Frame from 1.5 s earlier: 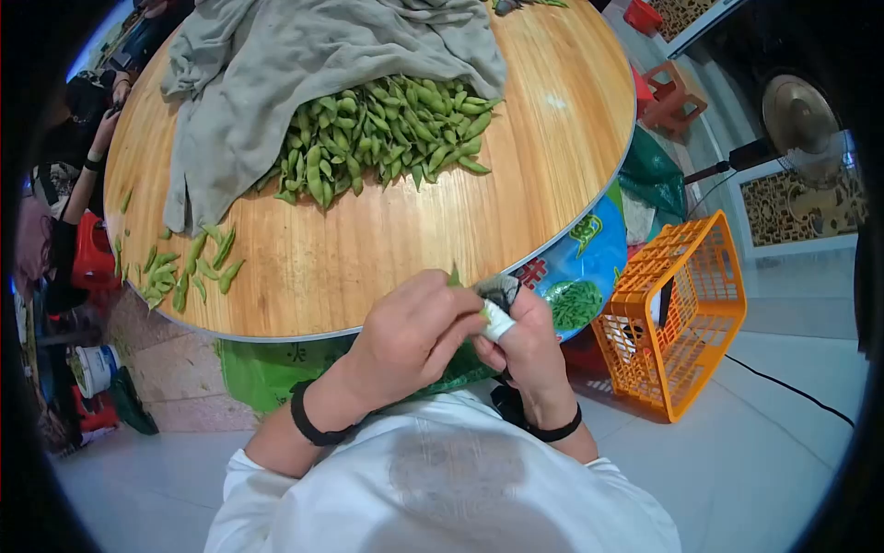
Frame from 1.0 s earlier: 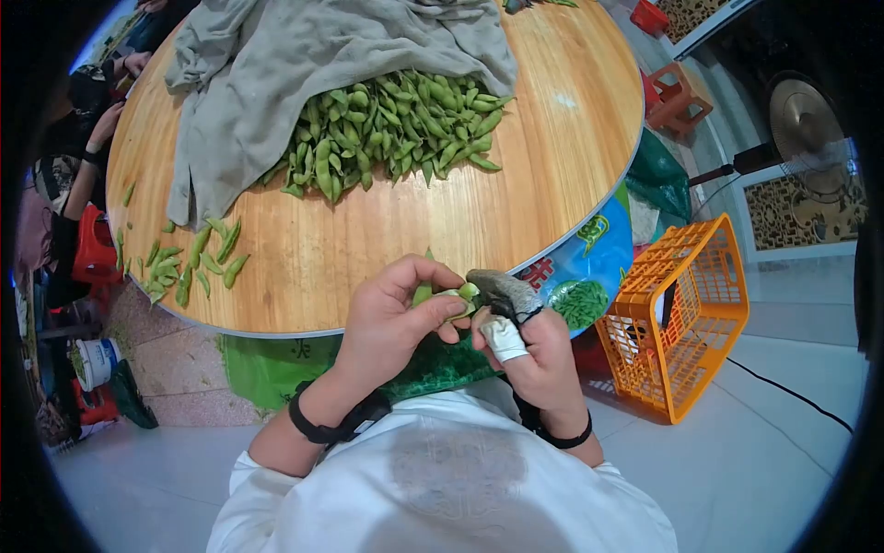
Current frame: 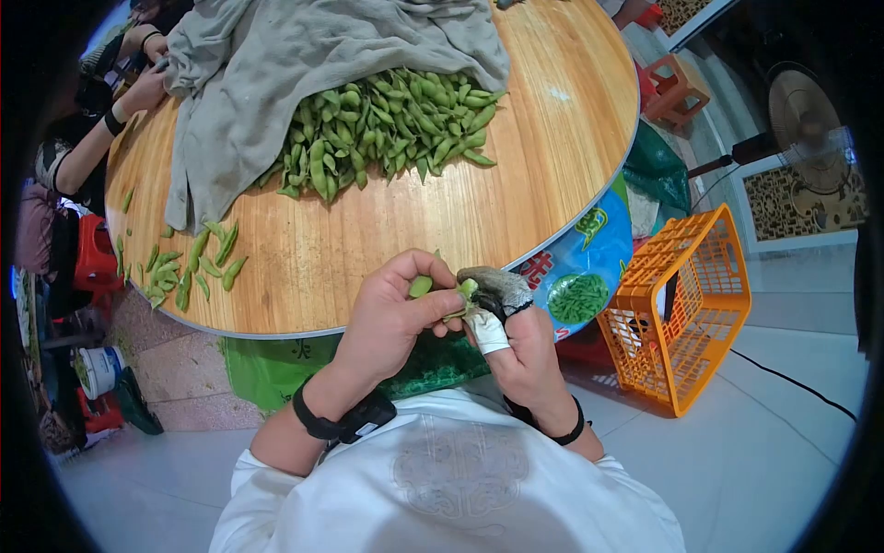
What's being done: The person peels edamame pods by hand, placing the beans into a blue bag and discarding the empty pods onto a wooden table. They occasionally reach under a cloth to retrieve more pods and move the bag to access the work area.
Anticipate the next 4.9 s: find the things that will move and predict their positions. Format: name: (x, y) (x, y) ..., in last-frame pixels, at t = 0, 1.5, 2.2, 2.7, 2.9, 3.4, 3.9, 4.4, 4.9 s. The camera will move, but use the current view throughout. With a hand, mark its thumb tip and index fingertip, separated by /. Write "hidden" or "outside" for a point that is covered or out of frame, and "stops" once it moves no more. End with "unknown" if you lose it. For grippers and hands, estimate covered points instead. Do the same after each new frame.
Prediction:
handful of green edamame pods: (445, 289) (453, 291) (449, 288) (449, 303) (441, 299) (458, 315) (457, 318) (459, 319) (473, 310)
left hand: (458, 296)/(451, 282) (470, 300)/(464, 287) (456, 285)/(462, 286) (463, 331)/(460, 316) (469, 342)/(470, 322) (462, 314)/(473, 307) (459, 317)/(470, 310) (468, 323)/(464, 314) (462, 329)/(464, 315)
right hand: (476, 322)/(466, 283) (486, 297)/(487, 288) (483, 300)/(483, 286) (484, 318)/(480, 308) (487, 314)/(484, 315) (481, 314)/(473, 313) (484, 313)/(480, 314) (491, 311)/(485, 313) (504, 292)/(493, 297)

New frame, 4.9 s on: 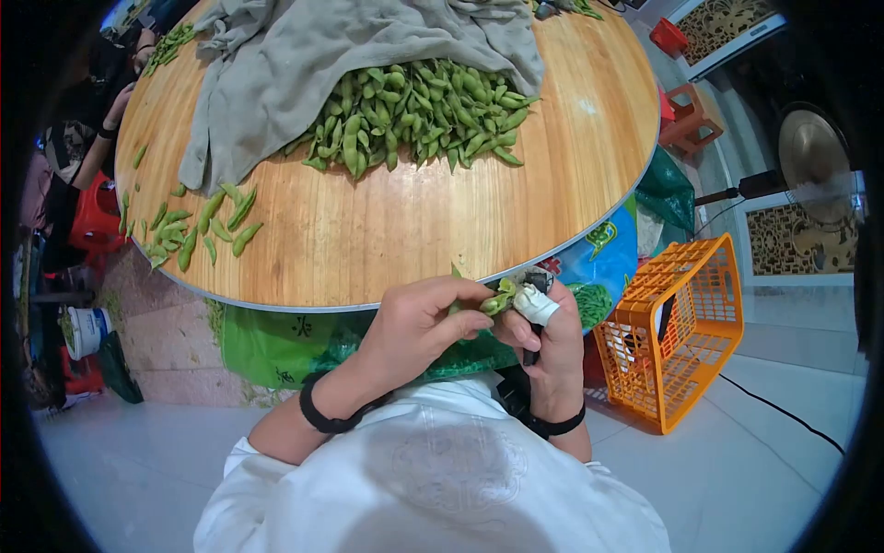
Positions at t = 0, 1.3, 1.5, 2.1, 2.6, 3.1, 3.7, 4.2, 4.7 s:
handful of green edamame pods: (492, 301) (504, 306) (500, 319) (496, 336) (475, 311) (485, 316) (468, 313) hidden hidden
left hand: (479, 319)/(482, 306) (481, 338)/(502, 325) (480, 333)/(491, 317) (476, 332)/(484, 322) (481, 323)/(488, 311) (491, 327)/(494, 315) (464, 318)/(475, 297) (275, 258)/(267, 235) (186, 234)/(184, 211)
right hand: (524, 287)/(513, 291) (515, 300)/(505, 306) (521, 288)/(512, 298) (498, 323)/(498, 322) (506, 311)/(503, 312) (515, 310)/(509, 304) (528, 303)/(529, 295) (435, 323)/(455, 298) (459, 324)/(447, 309)

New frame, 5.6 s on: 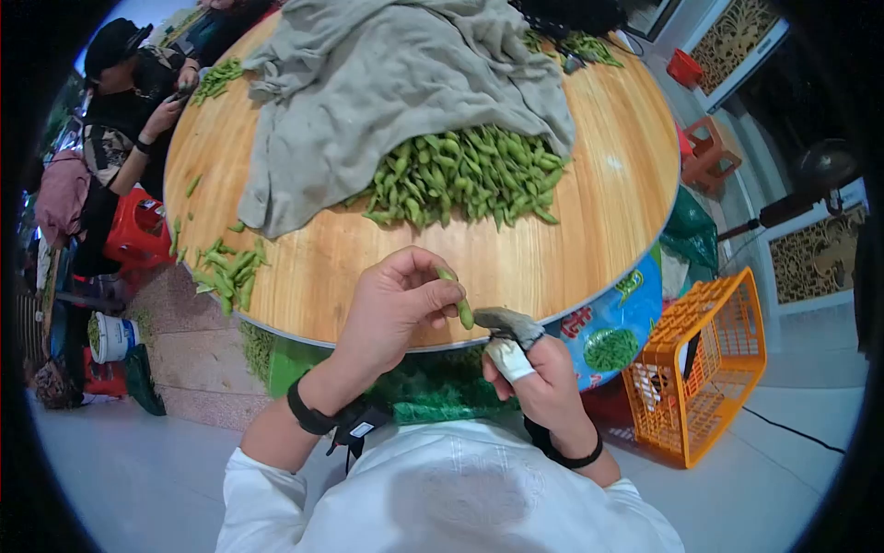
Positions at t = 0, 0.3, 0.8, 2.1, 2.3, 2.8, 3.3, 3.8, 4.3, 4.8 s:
long green edamame pod: (457, 297) (464, 309) (474, 319) (499, 337) (499, 346) (501, 348) (505, 381) (505, 357) (509, 374) (517, 348)
left hand: (455, 288)/(448, 276) (473, 313)/(461, 292) (486, 334)/(473, 312) (490, 325)/(501, 315) (492, 331)/(500, 322) (499, 338)/(504, 328) (499, 361)/(505, 356) (501, 347)/(507, 342) (499, 351)/(508, 345) (513, 350)/(515, 330)
right hand: (498, 348)/(486, 350) (492, 359)/(487, 372) (499, 361)/(496, 360) (510, 360)/(509, 351) (515, 369)/(515, 363) (510, 370)/(514, 369) (518, 374)/(510, 382) (514, 382)/(527, 380) (526, 363)/(513, 374) (523, 368)/(521, 363)

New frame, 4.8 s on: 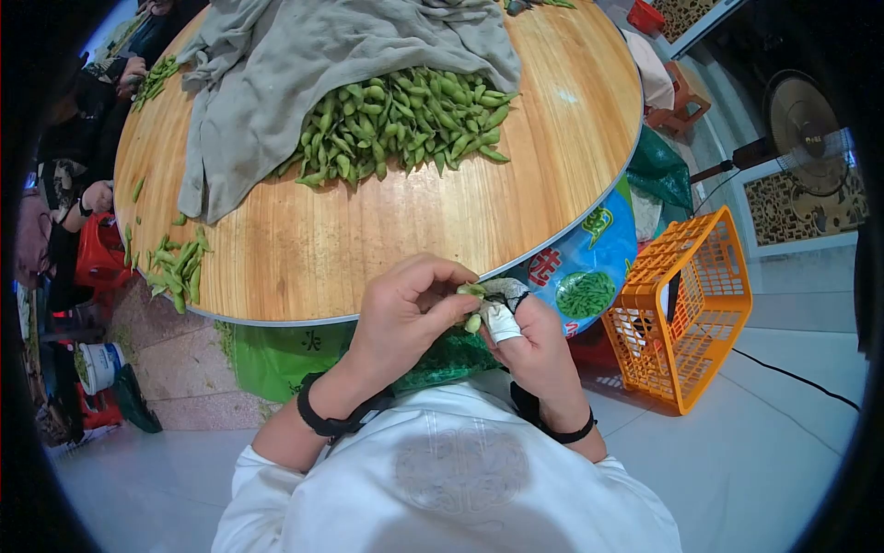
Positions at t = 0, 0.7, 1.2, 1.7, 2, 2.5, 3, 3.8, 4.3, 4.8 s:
long green edamame pod: (472, 301) (437, 306) hidden hidden hidden hidden hidden hidden hidden hidden
narrow-waisted edamame pod: (312, 180) (312, 180) (332, 194) (357, 211) (402, 245) (418, 241) (446, 256) (447, 253) (470, 276) (455, 266)
left hand: (468, 304)/(467, 281) (444, 314)/(448, 296) (292, 204)/(290, 179) (351, 223)/(348, 212) (396, 241)/(394, 243) (412, 243)/(413, 240) (435, 257)/(438, 258) (445, 260)/(443, 258) (462, 286)/(463, 282) (447, 263)/(448, 259)
right hand: (483, 322)/(480, 318) (478, 337)/(465, 306) (480, 328)/(456, 307) (464, 302)/(445, 280) (439, 301)/(429, 274) (440, 300)/(431, 270) (482, 296)/(463, 298) (471, 293)/(467, 269) (481, 304)/(472, 302) (479, 326)/(469, 322)

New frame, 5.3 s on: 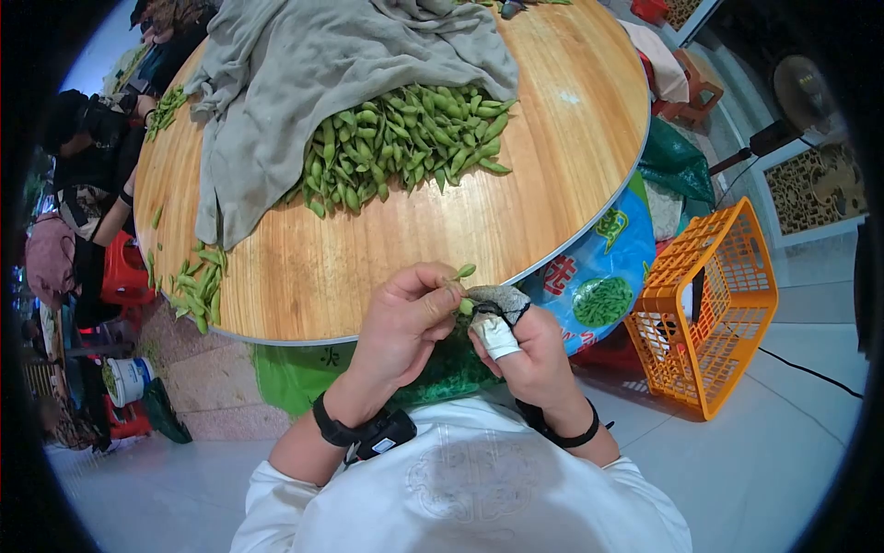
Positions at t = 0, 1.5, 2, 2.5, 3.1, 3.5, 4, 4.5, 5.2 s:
narrow-waisted edamame pod: (463, 288) (454, 294) (458, 296) (477, 315) hidden hidden hidden hidden hidden
small green edamame pod: hidden hidden hidden hidden hidden hidden (413, 304) (419, 302) (459, 333)
left hand: (450, 286)/(454, 283) (445, 289)/(443, 278) (451, 296)/(446, 289) (462, 314)/(462, 305) (270, 254)/(274, 235) (297, 232)/(303, 213) (399, 310)/(405, 303) (411, 303)/(407, 292) (435, 339)/(440, 326)
right hand: (480, 323)/(475, 325) (472, 331)/(463, 331) (472, 325)/(465, 320) (500, 313)/(487, 318) (484, 335)/(488, 322) (476, 334)/(475, 323) (426, 330)/(420, 291) (442, 346)/(433, 341) (480, 336)/(466, 339)

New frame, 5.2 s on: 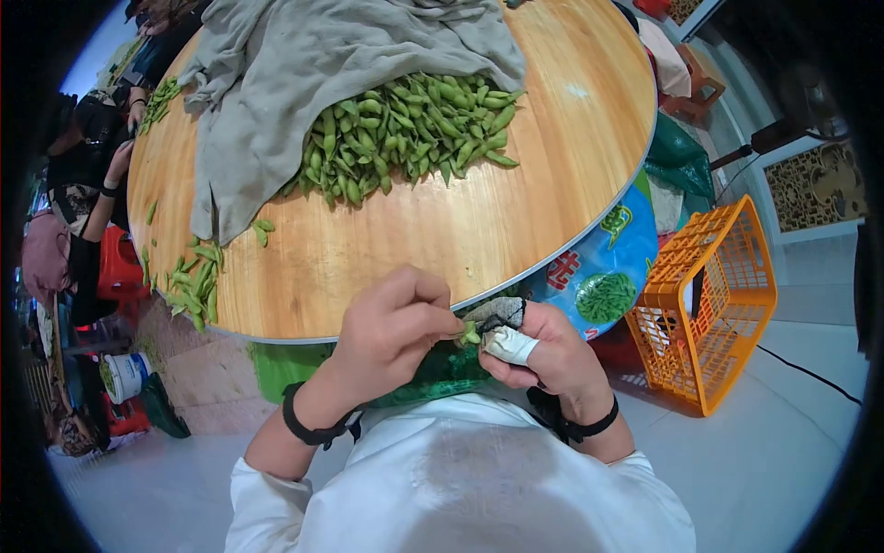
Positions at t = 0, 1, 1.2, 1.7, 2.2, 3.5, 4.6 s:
short plump edamame pod: hidden hidden (367, 217) (420, 284) (429, 289) (423, 305) (429, 301)
left hand: (442, 339)/(449, 327) (328, 193)/(327, 181) (352, 231)/(356, 218) (407, 289)/(409, 272) (412, 303)/(414, 274) (409, 304)/(408, 294) (413, 299)/(412, 289)
right hand: (490, 337)/(475, 339) (475, 328)/(454, 299) (457, 323)/(439, 278) (427, 316)/(425, 298) (433, 315)/(434, 314) (443, 339)/(437, 330) (452, 342)/(437, 312)

